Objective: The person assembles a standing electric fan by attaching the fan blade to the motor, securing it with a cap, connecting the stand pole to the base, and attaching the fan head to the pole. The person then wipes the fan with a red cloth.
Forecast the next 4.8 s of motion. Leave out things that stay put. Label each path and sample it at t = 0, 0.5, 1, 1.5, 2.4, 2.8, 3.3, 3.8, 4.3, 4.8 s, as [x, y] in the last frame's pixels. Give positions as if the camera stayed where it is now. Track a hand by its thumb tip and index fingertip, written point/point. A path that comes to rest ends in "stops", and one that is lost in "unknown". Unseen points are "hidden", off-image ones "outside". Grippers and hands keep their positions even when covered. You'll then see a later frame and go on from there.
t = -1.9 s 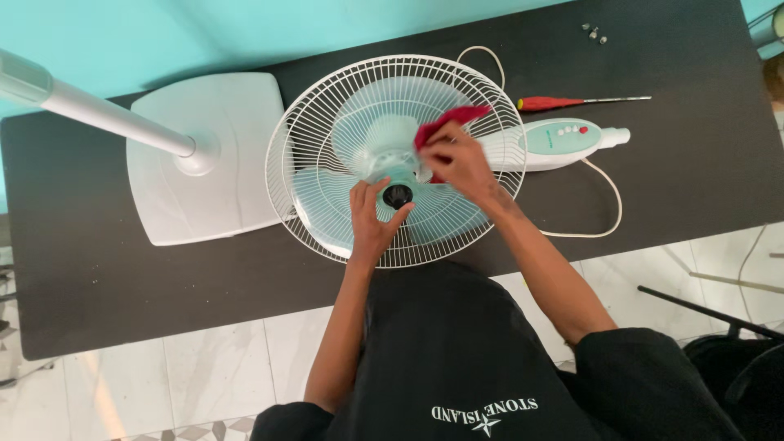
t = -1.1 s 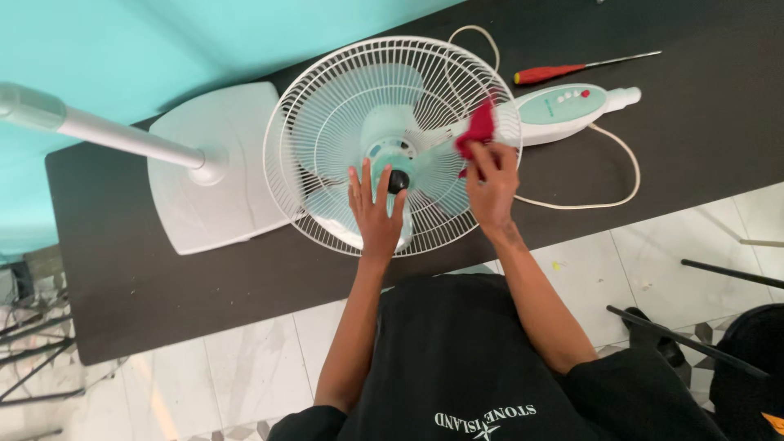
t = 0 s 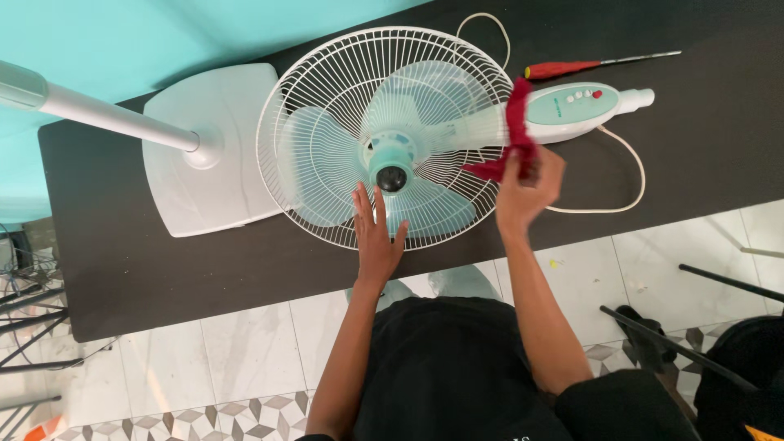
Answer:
red cloth: [514, 137] [569, 122] [534, 81] [554, 68] [597, 69] [619, 60] [609, 50] [559, 86] [531, 121] [490, 52]
white fan head with grille, blades and control panel: [404, 142] [404, 142] [394, 148] [390, 152] [396, 156] [397, 160] [397, 152] [405, 149] [408, 161] [385, 155]
left hand: [407, 221]/[376, 187] [441, 220]/[441, 208] [513, 144]/[512, 117] [512, 153]/[518, 128] [519, 154]/[520, 134] [518, 153]/[523, 133] [527, 179]/[530, 161] [346, 191]/[332, 180] [353, 179]/[317, 154] [300, 175]/[254, 162]
right hand: [512, 156]/[524, 145] [565, 146]/[578, 123] [527, 128]/[532, 99] [527, 98]/[526, 73] [582, 99]/[594, 71] [613, 72]/[624, 60] [603, 52]/[616, 44] [533, 112]/[546, 87] [500, 137]/[499, 111] [497, 52]/[499, 33]

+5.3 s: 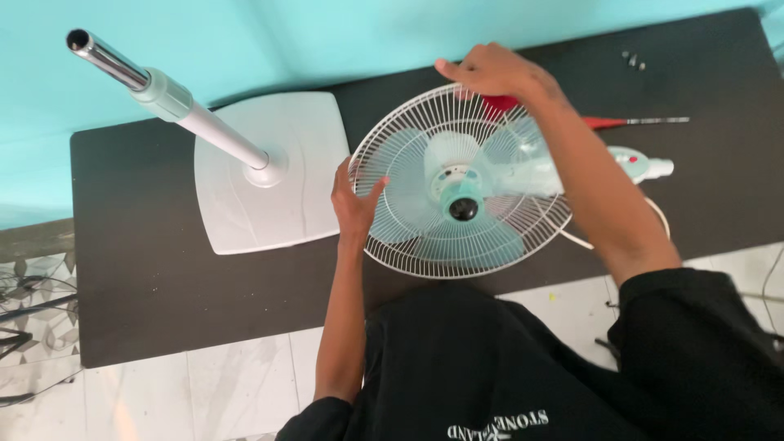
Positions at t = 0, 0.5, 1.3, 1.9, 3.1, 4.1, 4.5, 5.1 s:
red cloth: [500, 102] [516, 92] [574, 193] [584, 146] [470, 270] [523, 272] [535, 265] [710, 220]
white fan head with grille, blades and control panel: [466, 181] [459, 179] [465, 184] [466, 184] [447, 194] stops
left hand: [388, 180]/[355, 156] [381, 179]/[348, 160] [350, 216]/[355, 215] [351, 212]/[353, 206] [334, 248]/[329, 225] [353, 280]/[348, 282] [474, 263]/[473, 256] [537, 229]/[534, 224]
right hand: [442, 65]/[475, 95] [527, 63]/[533, 85] [580, 198]/[569, 188] [571, 179]/[578, 154] [498, 282]/[504, 280] [543, 290]/[552, 291] [543, 266]/[552, 266] [598, 222]/[628, 194]

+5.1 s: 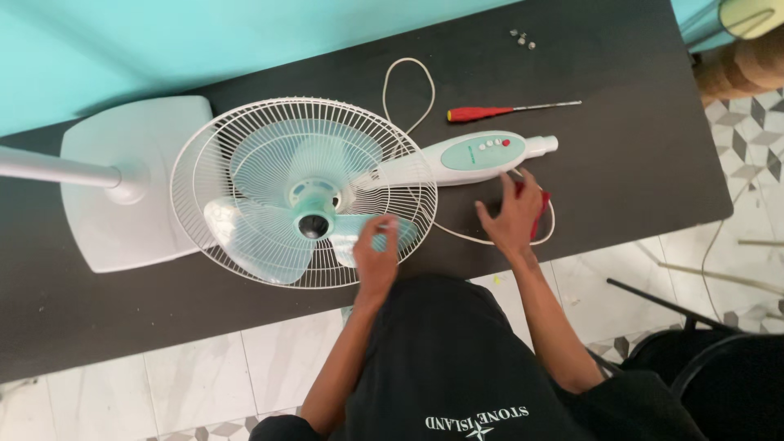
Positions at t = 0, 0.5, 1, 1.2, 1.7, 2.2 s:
red cloth: [539, 208] [531, 228] stops
white fan head with grille, blades and control panel: [323, 191] [346, 196] [353, 198] [346, 201] [323, 187] [198, 149]
left hand: [394, 223]/[392, 217] [363, 228]/[305, 223] [359, 223]/[303, 225] [350, 216]/[290, 215] [320, 186]/[249, 169] [206, 168]/[50, 117]
right hand: [481, 206]/[505, 175] [436, 193]/[415, 166] [433, 190]/[427, 161] [433, 189]/[429, 159] [416, 188]/[423, 154] [339, 166]/[358, 128]

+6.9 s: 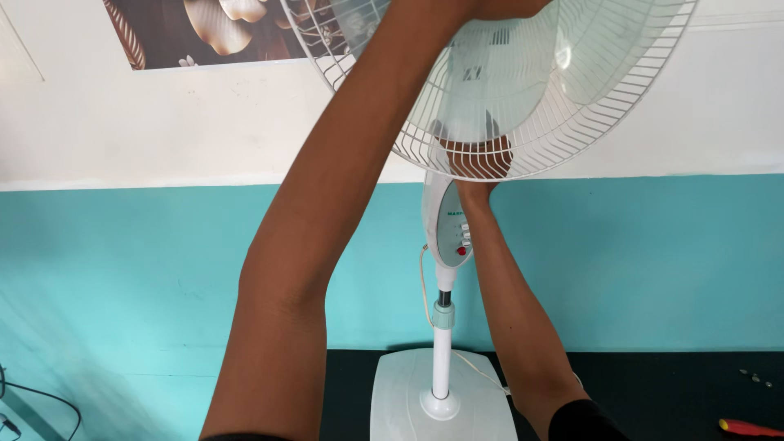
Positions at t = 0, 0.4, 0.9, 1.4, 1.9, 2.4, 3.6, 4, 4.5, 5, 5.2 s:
red cloth: hidden hidden hidden hidden hidden outside outside outside [544, 389] [520, 231] [487, 260]
white fan head with grille, blades and control panel: [475, 76] [472, 108] [465, 120] [462, 118] [455, 130] [475, 214] [536, 258] [536, 258] [536, 258] [496, 242] [488, 230]
left hand: [500, 8]/[490, 17] [466, 105]/[461, 107] [435, 199]/[416, 175] [434, 210]/[417, 187] [430, 214]/[414, 192] [440, 220]/[426, 193] [479, 279]/[441, 261] [475, 292]/[445, 270] [468, 292]/[462, 274] [448, 213]/[446, 220] [448, 208]/[445, 208]
right hand: [438, 134]/[486, 124] [446, 140]/[476, 137] [444, 135]/[456, 134] [448, 175]/[453, 161] [464, 221]/[471, 194] [477, 232]/[489, 205] [680, 395]/[684, 385] outside [544, 380]/[547, 370] [495, 246]/[510, 230] [469, 263]/[478, 245]

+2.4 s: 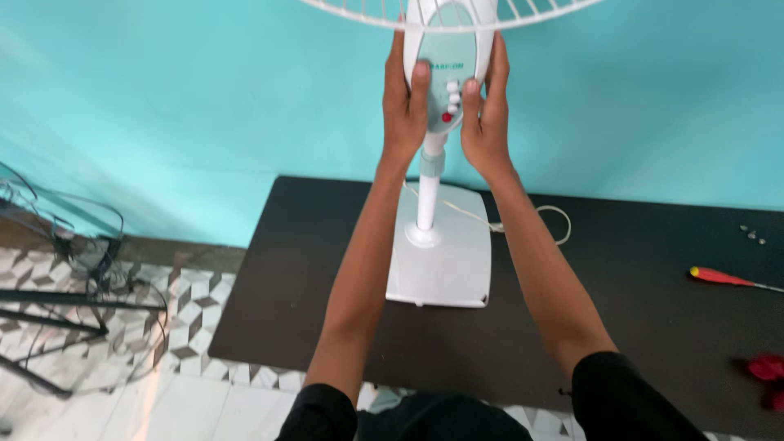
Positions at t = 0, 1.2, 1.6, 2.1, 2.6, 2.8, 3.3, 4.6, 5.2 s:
red cloth: [768, 377] [768, 377] outside [535, 267] [531, 81] [481, 124] [450, 115] [481, 95] [482, 74]
white fan head with grille, blades and control panel: [448, 43] [534, 118] [534, 118] [534, 118] [488, 96] [474, 75] [439, 47] outside outside
left hand: [420, 64]/[404, 20] [472, 150]/[421, 124] [467, 165]/[428, 137] [455, 165]/[449, 142] [438, 54]/[436, 66] [435, 46]/[433, 47] [424, 44]/[413, 14] [439, 51]/[407, 7] [426, 32]/outside
right hand: [471, 83]/[494, 39] [682, 279]/[690, 269] [752, 378]/[774, 384] [536, 259]/[542, 248] [496, 104]/[522, 81] [460, 128]/[476, 103] [455, 109]/[463, 100] [468, 86]/[486, 80] [468, 70]/[481, 63]

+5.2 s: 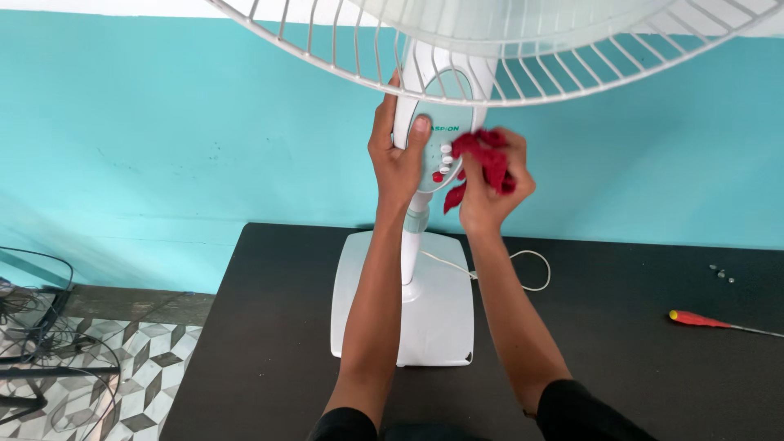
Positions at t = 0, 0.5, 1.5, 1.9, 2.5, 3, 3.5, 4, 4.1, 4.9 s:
red cloth: [483, 159] [487, 141] [492, 114] [484, 142] [455, 186] [457, 185] [457, 192] [455, 190] [455, 190] [467, 192]
white fan head with grille, blades and control panel: [456, 51] [449, 37] [441, 37] [441, 39] [445, 40] [444, 62] [442, 70] [441, 69] [441, 72] [448, 81]
right hand: [466, 149]/[478, 144] [464, 126]/[477, 119] [469, 109]/[481, 99] [463, 134]/[475, 123] [439, 184]/[453, 160] [442, 177]/[454, 157] [441, 182]/[454, 161] [438, 182]/[455, 164] [439, 183]/[456, 166] [437, 178]/[474, 148]

